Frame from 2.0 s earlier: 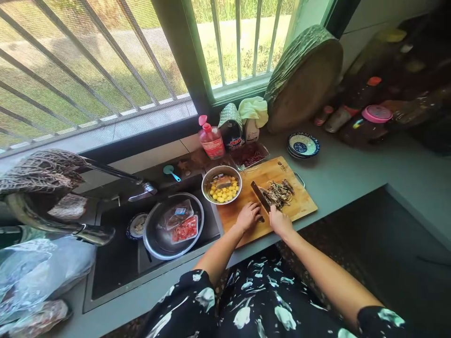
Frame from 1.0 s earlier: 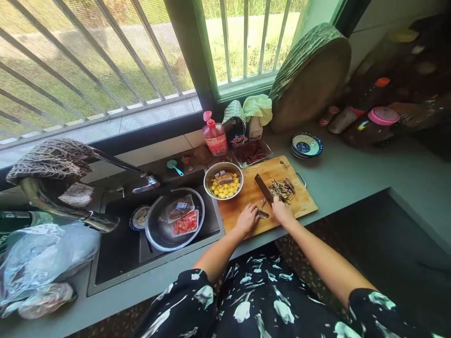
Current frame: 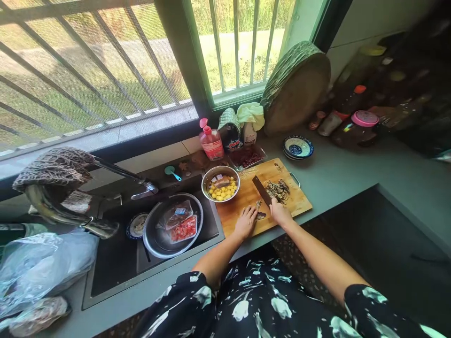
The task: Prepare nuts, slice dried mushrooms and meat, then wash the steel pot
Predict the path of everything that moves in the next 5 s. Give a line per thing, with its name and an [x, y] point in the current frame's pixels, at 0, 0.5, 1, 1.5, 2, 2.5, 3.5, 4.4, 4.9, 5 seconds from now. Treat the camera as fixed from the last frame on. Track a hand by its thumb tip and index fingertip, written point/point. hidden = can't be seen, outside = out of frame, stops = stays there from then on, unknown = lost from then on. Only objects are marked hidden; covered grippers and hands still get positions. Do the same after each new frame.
steel cleaver with dark red handle: [261, 190] [260, 199] [264, 196] [264, 195] [258, 201] [269, 194] [253, 201] [249, 200] stops
dark dried mushroom piece: [260, 215] [259, 214] [261, 212] [255, 215] [253, 211] [255, 213] [252, 211] stops
left hand: [256, 220]/[259, 212] [255, 219]/[259, 218] [257, 215]/[261, 212] [253, 213]/[255, 213] [249, 209]/[247, 206] [254, 199]/[252, 197] [251, 211]/[251, 206] [253, 215]/[254, 212] stops
right hand: [270, 206]/[273, 204] [274, 213]/[276, 212] [276, 211]/[278, 209] [274, 210]/[277, 208] [269, 217]/[271, 215] [277, 211]/[279, 211] [264, 218]/[265, 217] [260, 215]/[261, 214] stops

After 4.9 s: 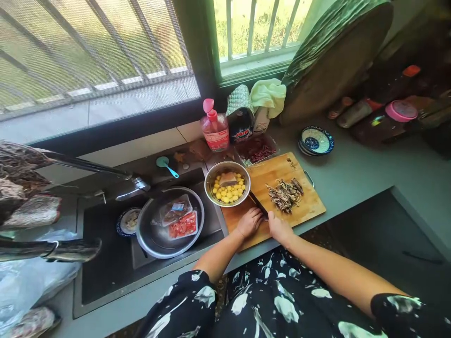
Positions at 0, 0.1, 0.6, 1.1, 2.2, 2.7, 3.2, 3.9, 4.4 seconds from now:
steel cleaver with dark red handle: [258, 204] [257, 202] [260, 201] [267, 198] [273, 198] [265, 200] [263, 196] [266, 201] [262, 197]
dark dried mushroom piece: [263, 216] [262, 215] [265, 218] [272, 216] [274, 216] hidden hidden hidden hidden
right hand: [273, 222]/[270, 218] [273, 223]/[270, 218] [271, 220]/[272, 215] [277, 218]/[279, 214] [282, 218]/[284, 214] [276, 220]/[276, 216] [274, 218]/[273, 213] [278, 224]/[276, 217] [273, 218]/[273, 209]

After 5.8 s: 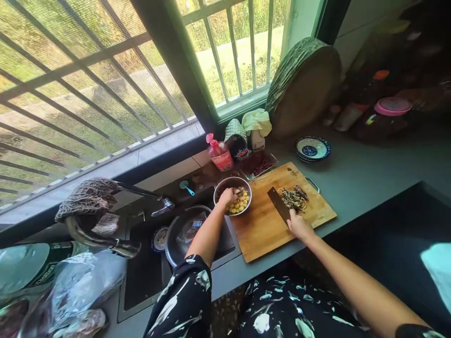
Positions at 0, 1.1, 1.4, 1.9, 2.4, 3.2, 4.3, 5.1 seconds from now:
steel cleaver with dark red handle: [278, 204] [269, 210] [279, 204] [270, 207] [265, 206] [262, 205] [278, 205] [264, 209]
brown dried mushroom strip: [236, 192] [224, 192] [266, 218] [270, 222] [271, 223] hidden [272, 224] [268, 225]
left hand: [236, 196]/[235, 193] [224, 189]/[222, 185] [266, 212]/[264, 210] [272, 223]/[274, 220] [271, 224]/[274, 220] stops
right hand: [288, 219]/[291, 216] [281, 227]/[282, 222] [288, 220]/[290, 216] [284, 224]/[285, 222] [279, 221]/[277, 219] [275, 219]/[273, 216] [285, 220]/[287, 216] [279, 225]/[275, 222]

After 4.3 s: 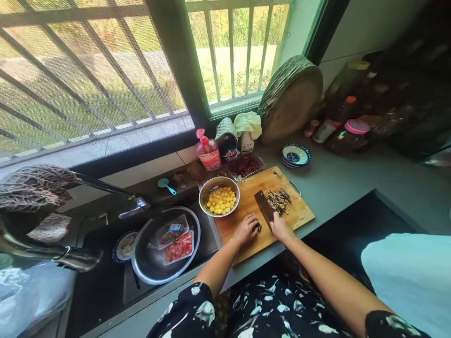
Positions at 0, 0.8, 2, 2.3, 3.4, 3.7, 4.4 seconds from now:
steel cleaver with dark red handle: [264, 207] [251, 211] [255, 215] [255, 209] [248, 210] [249, 210] [253, 208]
right hand: [271, 222]/[273, 218] [265, 226]/[261, 223] [266, 231]/[266, 226] [266, 224]/[268, 218] [263, 225]/[260, 222] [262, 226]/[259, 222] [261, 225]/[263, 219]

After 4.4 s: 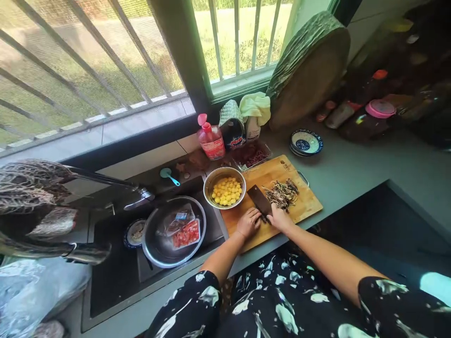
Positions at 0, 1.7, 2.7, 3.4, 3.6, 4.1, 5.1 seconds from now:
steel cleaver with dark red handle: [259, 200] [287, 195] [299, 200] [311, 183] [298, 177] [288, 189] [272, 184]
pile of sliced dried mushrooms: [283, 194] [283, 194] [283, 194] [283, 194] [283, 194] [282, 195] [263, 184]
right hand: [268, 217]/[270, 212] [294, 209]/[296, 204] [306, 216]/[305, 210] [317, 198]/[317, 193] [312, 194]/[308, 190] [300, 201]/[295, 197] [285, 203]/[278, 200]

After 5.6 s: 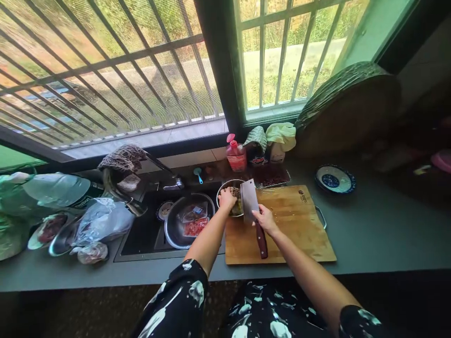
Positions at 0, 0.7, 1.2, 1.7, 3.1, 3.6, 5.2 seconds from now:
steel cleaver with dark red handle: [249, 200] [317, 227] [298, 223] [295, 224] [299, 232] [286, 222] [183, 227]
left hand: [236, 198]/[231, 188] [273, 212]/[274, 206] [276, 226]/[280, 219] [270, 225]/[270, 221] [272, 217]/[274, 219] [232, 203]/[235, 202] [154, 198]/[158, 199]
right hand: [252, 211]/[253, 210] [321, 242]/[324, 234] [306, 237]/[307, 226] [304, 238]/[304, 228] [304, 248]/[308, 239] [290, 244]/[295, 233] [188, 235]/[188, 231]

